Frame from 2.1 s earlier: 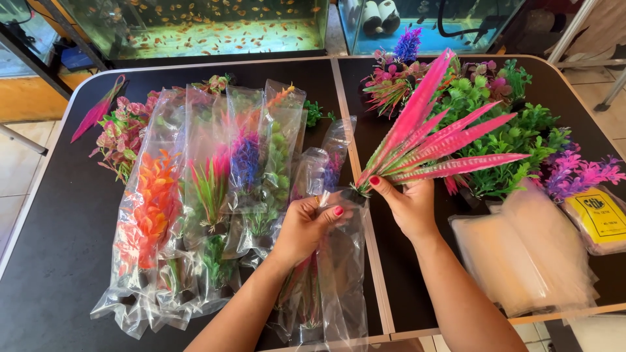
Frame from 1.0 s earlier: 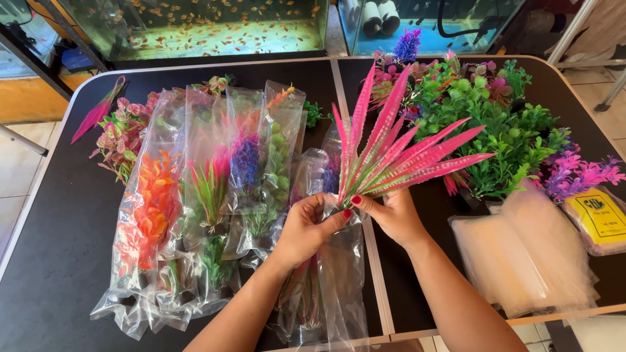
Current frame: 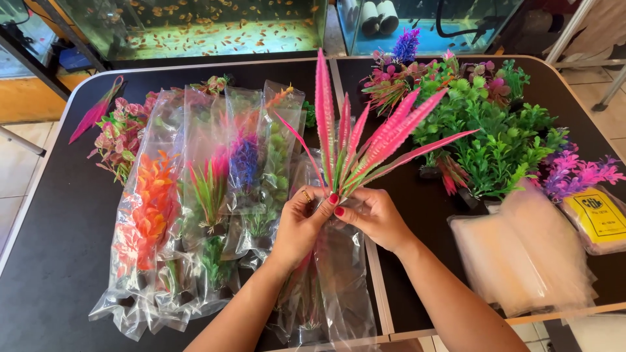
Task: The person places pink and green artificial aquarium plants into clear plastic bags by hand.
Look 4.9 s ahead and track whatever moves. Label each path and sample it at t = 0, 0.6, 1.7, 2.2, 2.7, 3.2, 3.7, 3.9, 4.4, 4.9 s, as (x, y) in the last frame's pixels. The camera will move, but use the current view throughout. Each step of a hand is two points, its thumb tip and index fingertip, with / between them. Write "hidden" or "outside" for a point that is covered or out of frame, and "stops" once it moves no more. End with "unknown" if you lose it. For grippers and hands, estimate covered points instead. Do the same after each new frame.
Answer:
pink and green long-leaved artificial plant: (352, 147) (348, 149) (349, 162) (349, 159) (342, 157) (342, 158) (338, 163) (343, 166) (350, 175) (353, 179)
long clear plastic bag: (344, 274) (361, 274) (348, 273) (353, 271) (349, 270) (350, 267) (347, 267) (349, 267) (347, 270) (338, 267)
left hand: (337, 195)/(338, 199) (347, 199)/(343, 206) (333, 195)/(327, 200) (332, 193)/(327, 191) (353, 214)/(346, 202) (351, 203)/(347, 195) (354, 208)/(348, 200) (356, 211)/(347, 207) (357, 217)/(350, 208) (356, 209)/(348, 201)
right hand: (328, 210)/(327, 204) (336, 205)/(336, 209) (340, 201)/(338, 193) (340, 203)/(342, 191) (344, 197)/(351, 166) (356, 186)/(359, 182) (362, 183)/(368, 179) (366, 176)/(368, 172) (362, 181)/(360, 178) (366, 185)/(358, 176)

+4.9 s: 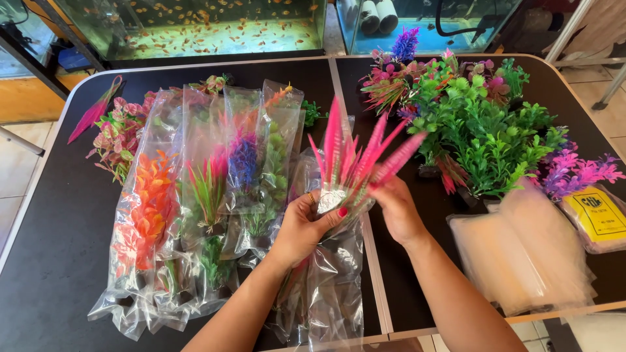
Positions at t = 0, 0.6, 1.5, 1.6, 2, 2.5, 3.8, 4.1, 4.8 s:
pink and green long-leaved artificial plant: (352, 178) (346, 195) (340, 187) (341, 187) (348, 174) (375, 166) (416, 144) (361, 175) (352, 191)
long clear plastic bag: (337, 266) (339, 271) (339, 269) (339, 269) (344, 262) (346, 256) (368, 233) (347, 256) (343, 264)
left hand: (355, 208)/(347, 200) (355, 212)/(349, 204) (343, 200)/(336, 198) (344, 202)/(337, 198) (355, 228)/(350, 215) (363, 258)/(361, 231) (343, 290)/(361, 255) (347, 217)/(347, 202) (356, 228)/(346, 220)
right hand: (365, 184)/(357, 175) (350, 193)/(346, 192) (345, 198)/(344, 196) (343, 199)/(343, 196) (359, 181)/(357, 177) (364, 181)/(365, 171) (410, 152)/(417, 140) (349, 181)/(355, 175) (377, 167)/(371, 163)

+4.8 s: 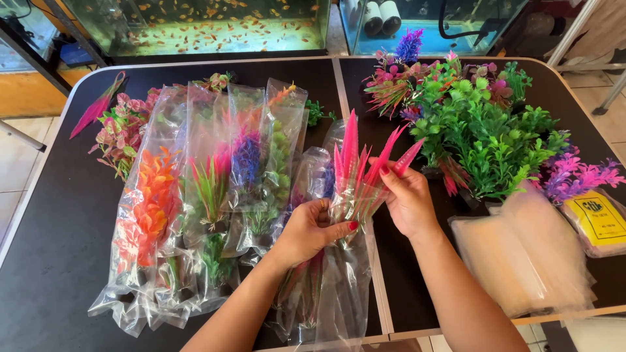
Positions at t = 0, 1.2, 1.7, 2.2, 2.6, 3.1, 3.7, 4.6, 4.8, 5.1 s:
pink and green long-leaved artificial plant: (357, 191) (349, 206) (347, 213) (347, 227) (345, 227) (347, 241) (344, 245) (368, 185) (377, 178) (378, 176)
long clear plastic bag: (346, 264) (346, 262) (344, 262) (345, 264) (344, 260) (346, 260) (347, 259) (363, 201) (368, 195) (371, 189)
left hand: (360, 228)/(350, 220) (357, 215)/(352, 204) (362, 214)/(355, 204) (360, 209)/(352, 202) (355, 208)/(349, 199) (355, 212)/(350, 203) (350, 201)/(345, 195) (363, 240)/(358, 223) (368, 247)/(361, 233) (364, 251)/(363, 229)
right hand: (382, 167)/(376, 163) (388, 168)/(385, 148) (376, 179)/(378, 175) (361, 193)/(369, 201) (366, 184)/(362, 164) (370, 181)/(359, 171) (362, 191)/(362, 158) (355, 193)/(354, 185) (363, 181)/(364, 177) (370, 176)/(372, 173)

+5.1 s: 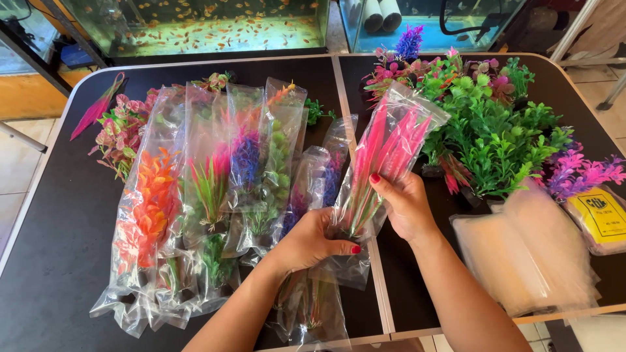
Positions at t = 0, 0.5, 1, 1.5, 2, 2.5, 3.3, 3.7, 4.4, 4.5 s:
pink and green long-leaved artificial plant: (377, 174) (359, 189) (333, 221) (335, 237) (337, 235) (337, 240) (383, 188) (379, 192) (353, 201) (342, 204)
long clear plastic bag: (370, 188) (360, 200) (341, 234) (345, 247) (345, 245) (343, 246) (398, 165) (386, 179) (352, 182) (334, 178)
left hand: (363, 250)/(363, 228) (346, 206)/(343, 193) (343, 202)/(332, 207) (295, 167)/(291, 171) (299, 173)/(292, 174) (287, 175)/(283, 180) (363, 238)/(361, 221) (366, 247)/(359, 242) (354, 218)/(348, 214) (354, 213)/(345, 206)
right hand: (369, 175)/(371, 172) (345, 206)/(343, 194) (333, 244)/(328, 234) (336, 265)/(330, 255) (336, 264)/(330, 253) (330, 268)/(326, 261) (373, 189)/(378, 178) (385, 176)/(384, 172) (383, 174)/(372, 171) (375, 179)/(365, 176)

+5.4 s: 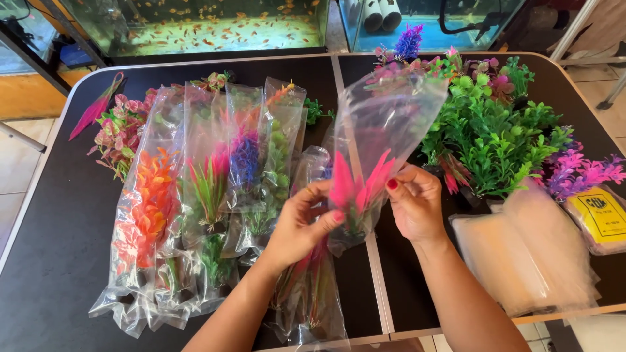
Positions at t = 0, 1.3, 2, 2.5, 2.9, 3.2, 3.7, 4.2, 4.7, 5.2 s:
pink and green long-leaved artificial plant: (356, 200) (372, 190) (355, 209) (345, 249) (348, 245) (343, 242) (346, 254) (351, 210) (372, 176) (373, 172)
long clear plastic bag: (372, 164) (382, 161) (353, 185) (328, 230) (328, 226) (323, 224) (325, 241) (337, 183) (389, 137) (394, 131)
left hand: (348, 215)/(344, 188) (354, 264)/(352, 248) (352, 222)/(345, 208) (259, 159)/(267, 158) (257, 159)/(263, 169) (238, 155)/(251, 163) (265, 160)/(264, 164) (245, 160)/(220, 140) (362, 244)/(350, 236) (362, 263)/(353, 233)
right hand: (391, 183)/(395, 187) (365, 180)/(369, 179) (341, 198)/(346, 192) (325, 249)/(324, 241) (335, 249)/(336, 242) (341, 262)/(341, 252) (342, 272)/(345, 265) (346, 225)/(342, 213) (355, 190)/(357, 176) (359, 191)/(361, 177)

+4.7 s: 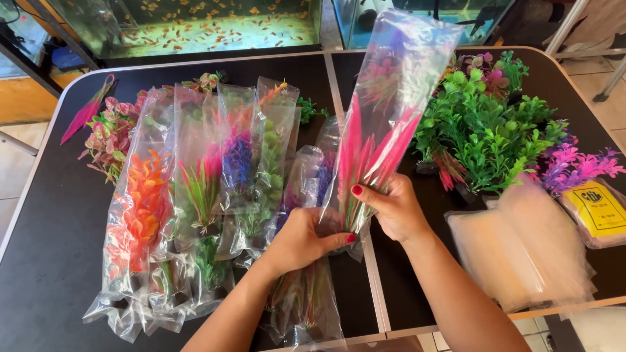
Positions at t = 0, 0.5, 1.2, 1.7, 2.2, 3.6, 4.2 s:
pink and green long-leaved artificial plant: (364, 174) (365, 170) (371, 190) (368, 210) (349, 189) (271, 149) (203, 151)
long clear plastic bag: (379, 135) (385, 129) (393, 161) (390, 187) (370, 166) (272, 123) (202, 131)
left hand: (355, 243)/(343, 235) (355, 262)/(346, 231) (350, 273)/(345, 249) (324, 280)/(322, 257) (320, 268)/(318, 246) (274, 192)/(263, 172) (217, 182)/(169, 152)
right hand: (347, 189)/(349, 175) (351, 189)/(354, 175) (395, 157)/(394, 154) (476, 137)/(450, 128) (507, 148)/(460, 128) (333, 196)/(327, 190) (333, 199)/(327, 193)

